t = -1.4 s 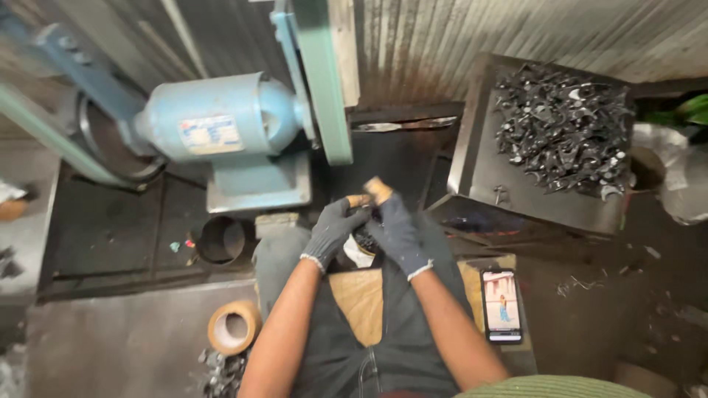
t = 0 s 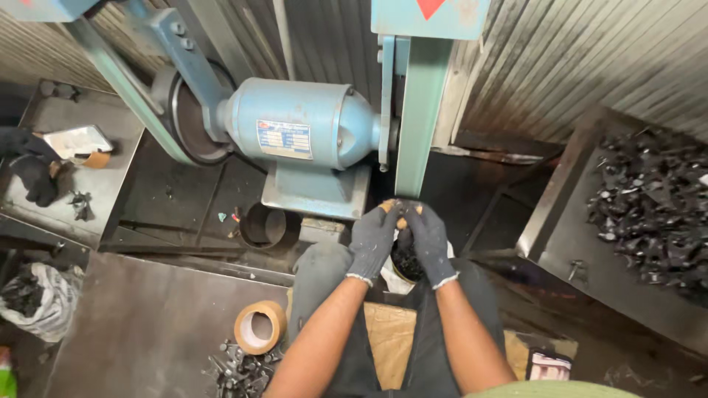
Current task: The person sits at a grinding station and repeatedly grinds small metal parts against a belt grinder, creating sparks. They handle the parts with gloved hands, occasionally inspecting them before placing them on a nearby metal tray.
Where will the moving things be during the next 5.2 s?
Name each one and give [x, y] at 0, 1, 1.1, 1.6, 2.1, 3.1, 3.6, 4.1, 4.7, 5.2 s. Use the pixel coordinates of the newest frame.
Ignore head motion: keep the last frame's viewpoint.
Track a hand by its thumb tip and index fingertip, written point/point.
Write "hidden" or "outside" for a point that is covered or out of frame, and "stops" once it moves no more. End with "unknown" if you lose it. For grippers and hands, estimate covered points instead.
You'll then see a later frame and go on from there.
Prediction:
small dark metal part: [403, 207] [406, 205] [405, 208] [416, 205] [418, 221] [414, 205] [418, 220] [415, 230] [409, 207] [408, 208]
left hand: [400, 208]/[396, 205] [399, 208]/[397, 220] [398, 208]/[395, 222] [417, 206]/[412, 215] [405, 220]/[407, 210] [411, 211]/[404, 221] [415, 218]/[411, 219] [407, 229]/[413, 236] [405, 212]/[407, 214] [403, 209]/[402, 220]
right hand: [412, 211]/[405, 208] [413, 207]/[408, 212] [412, 208]/[409, 214] [426, 211]/[422, 210] [422, 222]/[416, 224] [427, 203]/[423, 207] [416, 231]/[423, 210] [410, 251]/[405, 223] [408, 217]/[400, 207] [403, 217]/[397, 205]

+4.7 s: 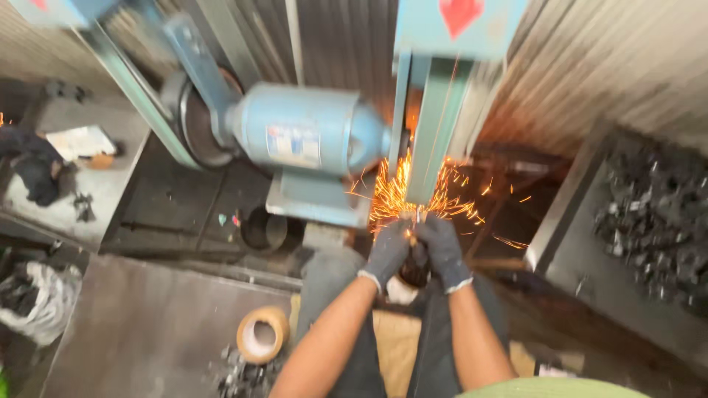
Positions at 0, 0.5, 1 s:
left hand: [410, 221]/[412, 222] [408, 218]/[407, 229] [408, 229]/[407, 238]
right hand: [414, 226]/[405, 216] [409, 226]/[403, 214] [409, 243]/[406, 222]

